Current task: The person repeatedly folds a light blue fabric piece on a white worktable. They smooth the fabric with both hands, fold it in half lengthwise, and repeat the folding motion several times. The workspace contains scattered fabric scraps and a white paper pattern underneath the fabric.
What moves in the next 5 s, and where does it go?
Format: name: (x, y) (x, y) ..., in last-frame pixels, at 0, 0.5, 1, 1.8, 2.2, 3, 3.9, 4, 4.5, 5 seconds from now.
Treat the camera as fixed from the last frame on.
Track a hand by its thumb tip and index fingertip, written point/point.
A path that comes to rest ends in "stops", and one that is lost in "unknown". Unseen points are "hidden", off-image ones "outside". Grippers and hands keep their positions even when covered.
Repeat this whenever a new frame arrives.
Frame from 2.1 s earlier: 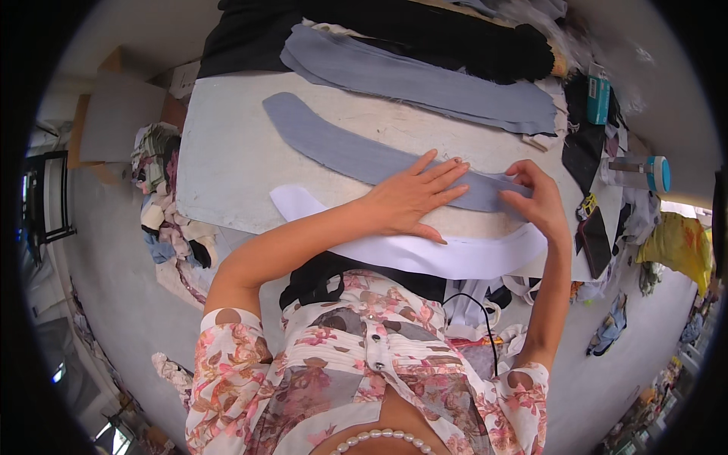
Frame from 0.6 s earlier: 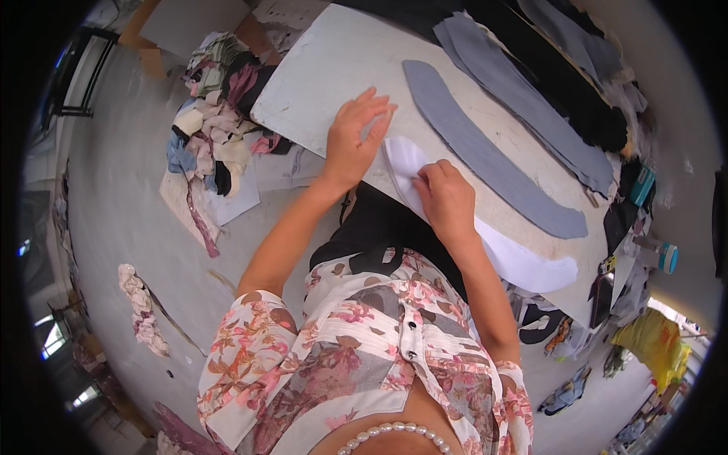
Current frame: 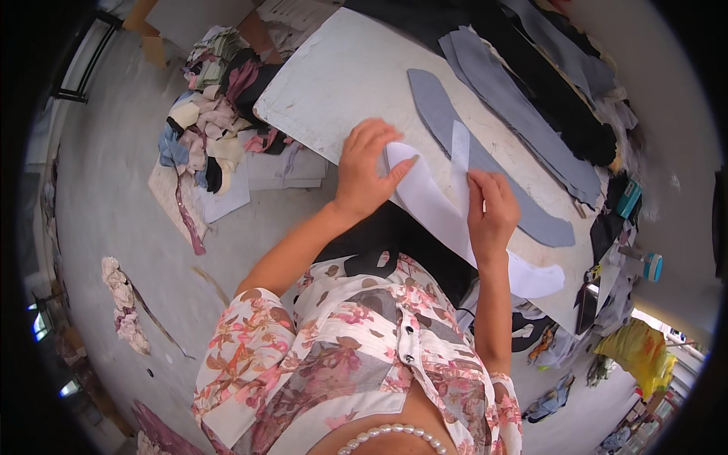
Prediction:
sheer white interfacing strip: (462, 205) (502, 221) (553, 218) (479, 172) (481, 174) (488, 180) (499, 193) (494, 186) stops
left hand: (412, 164)/(408, 137) (480, 143)/(485, 144) (499, 130)/(496, 129) (413, 87)/(402, 85) (418, 88)/(415, 65) (443, 189)/(466, 143) (468, 242)/(504, 198) (466, 242)/(503, 199) (473, 245)/(508, 200) unknown
right hand: (469, 180)/(470, 176) (505, 243)/(504, 205) (578, 286)/(590, 266) (523, 218)/(530, 202) (519, 215)/(528, 199) (522, 217)/(532, 200) (536, 231)/(546, 215) (544, 235)/(554, 220) (548, 231)/(561, 221) (560, 241)/(572, 230)

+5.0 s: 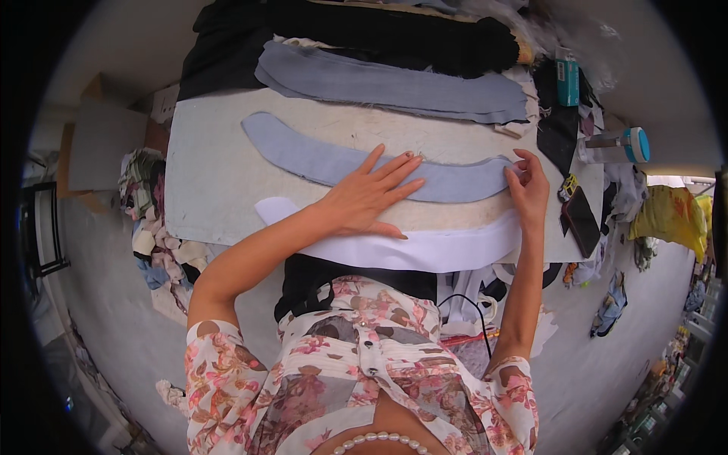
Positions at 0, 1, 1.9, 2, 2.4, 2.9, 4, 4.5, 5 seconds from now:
sheer white interfacing strip: (381, 171) (347, 174) (347, 174) (347, 174) (347, 174) (347, 174) hidden hidden hidden
light blue curved fabric strip: hidden (371, 86) (402, 82) (397, 84) (400, 65) (366, 189) (352, 171) (359, 169) (369, 172)
right hand: (507, 172)/(515, 152) (442, 89)/(443, 88) (299, 58)/(292, 49) (299, 58)/(291, 33) (479, 98)/(480, 86) (458, 226)/(471, 206) (410, 197)/(422, 176) (418, 186)/(428, 166) (424, 183)/(431, 163)

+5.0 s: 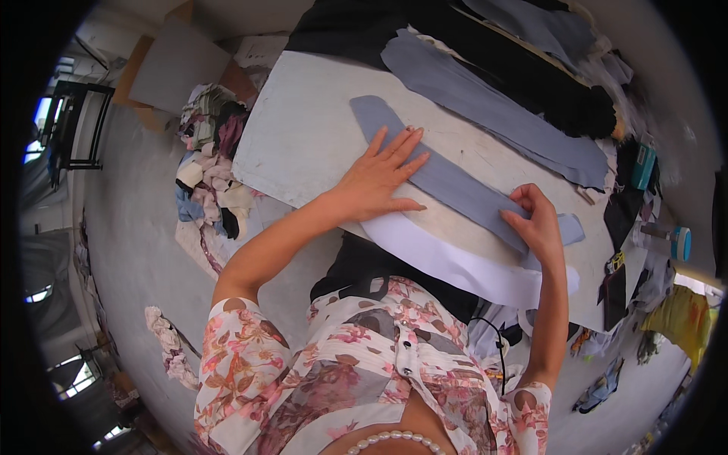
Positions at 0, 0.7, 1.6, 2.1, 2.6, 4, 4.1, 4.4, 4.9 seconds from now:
light blue curved fabric strip: (457, 188) (459, 195) (458, 190) (455, 190) (452, 186) (430, 186) stops
sheer white interfacing strip: hidden hidden hidden hidden hidden (419, 221) (420, 222) (468, 226) (473, 222)
left hand: (423, 212)/(431, 153) (453, 248)/(475, 188) (491, 277)/(525, 231) (488, 277)/(523, 230) (491, 276)/(523, 230) (393, 206)/(397, 204) (406, 204)/(413, 204) (417, 166)/(426, 165) (402, 146)/(400, 146)
right hand: (502, 216)/(514, 200) (514, 215)/(527, 199) (539, 230)/(549, 214) (564, 236)/(575, 224) (586, 209)/(576, 215) (423, 212)/(424, 203) (412, 221)/(418, 196) (504, 264)/(505, 224) (566, 280)/(575, 251)

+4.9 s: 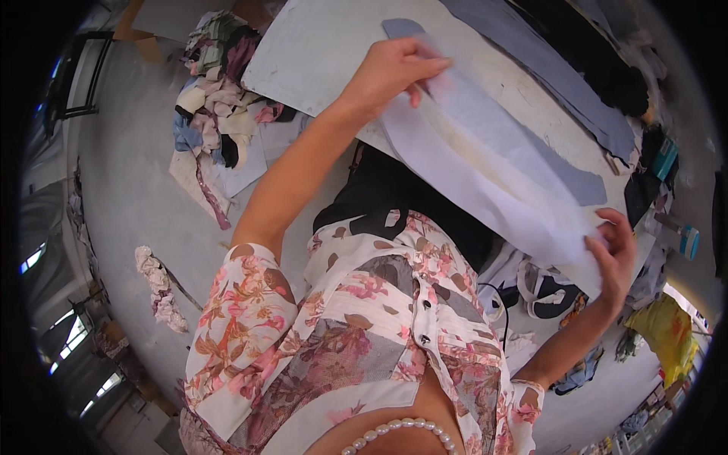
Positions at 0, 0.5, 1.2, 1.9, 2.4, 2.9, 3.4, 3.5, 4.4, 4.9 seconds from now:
sheer white interfacing strip: (512, 159) (468, 125) (485, 128) (490, 131) (486, 126) (493, 133) (489, 129) (496, 130) (496, 127) (488, 126)
left hand: (447, 68)/(442, 70) (395, 45)/(391, 47) (423, 56)/(427, 28) (468, 141)/(489, 103) (466, 147)/(486, 98) (489, 185)/(521, 140) unknown
right hand: (588, 244)/(599, 216) (539, 190)/(549, 172) (541, 171)/(549, 155) (543, 167)/(555, 151) (550, 167)/(563, 152) (577, 192)/(587, 175) (590, 196)/(603, 187) (599, 190)/(607, 187) (594, 192)/(601, 187) (589, 191)/(593, 191)

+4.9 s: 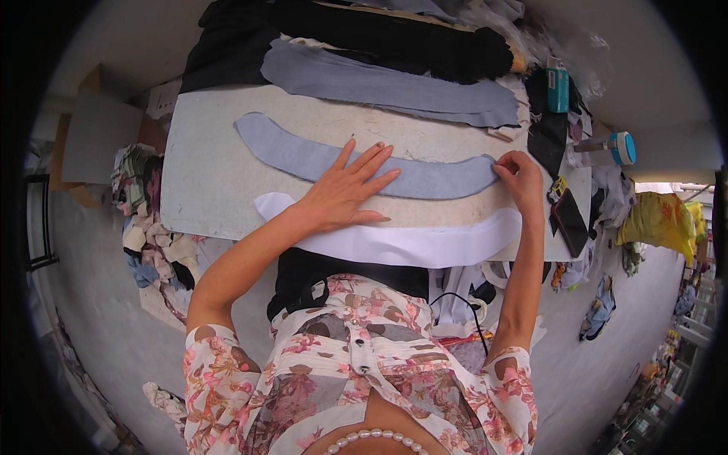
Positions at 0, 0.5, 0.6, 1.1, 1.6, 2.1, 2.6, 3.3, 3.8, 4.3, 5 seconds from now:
sheer white interfacing strip: (366, 169) (366, 171) (364, 172) (343, 172) (343, 172) (343, 172) (343, 172) (343, 172) (343, 172) (343, 172) hidden
light blue curved fabric strip: hidden hidden hidden (368, 87) (368, 87) (362, 83) (370, 88) (461, 92) (336, 187) (333, 174) (343, 171)
right hand: (496, 168)/(500, 166) (498, 169)/(503, 166) (498, 164)/(504, 162) (486, 151)/(488, 167) (300, 70)/(304, 61) (303, 55)/(304, 54) (305, 64)/(301, 38) (551, 155)/(563, 145) (413, 219)/(430, 203) (396, 198)/(410, 180) (404, 184)/(413, 167)

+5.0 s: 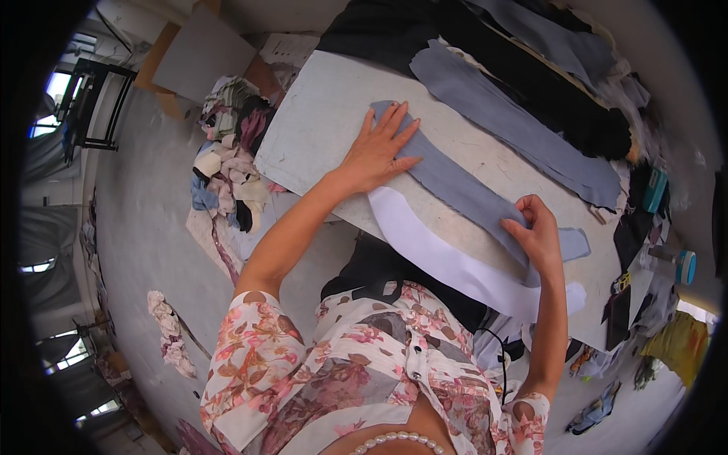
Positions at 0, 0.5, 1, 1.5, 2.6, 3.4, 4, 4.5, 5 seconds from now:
light blue curved fabric strip: (464, 193) (471, 199) (473, 204) (477, 206) (468, 199) (465, 197) (472, 193) stops
sheer white interfacing strip: hidden hidden hidden hidden hidden hidden (456, 270) (455, 266) (457, 239)
left hand: (417, 162)/(418, 121) (439, 218)/(453, 166) (458, 243)/(479, 187) (469, 247)/(488, 188) (502, 284)/(537, 243) (506, 283)/(536, 245) (433, 183)/(441, 165) (405, 206)/(401, 172) (404, 204)/(406, 181)
right hand: (504, 225)/(517, 213) (511, 229)/(522, 213) (521, 228)/(533, 212) (522, 221)/(534, 208) (566, 249)/(577, 235) (583, 223)/(575, 230) (452, 233)/(457, 224) (419, 214)/(420, 211) (468, 217)/(467, 212)

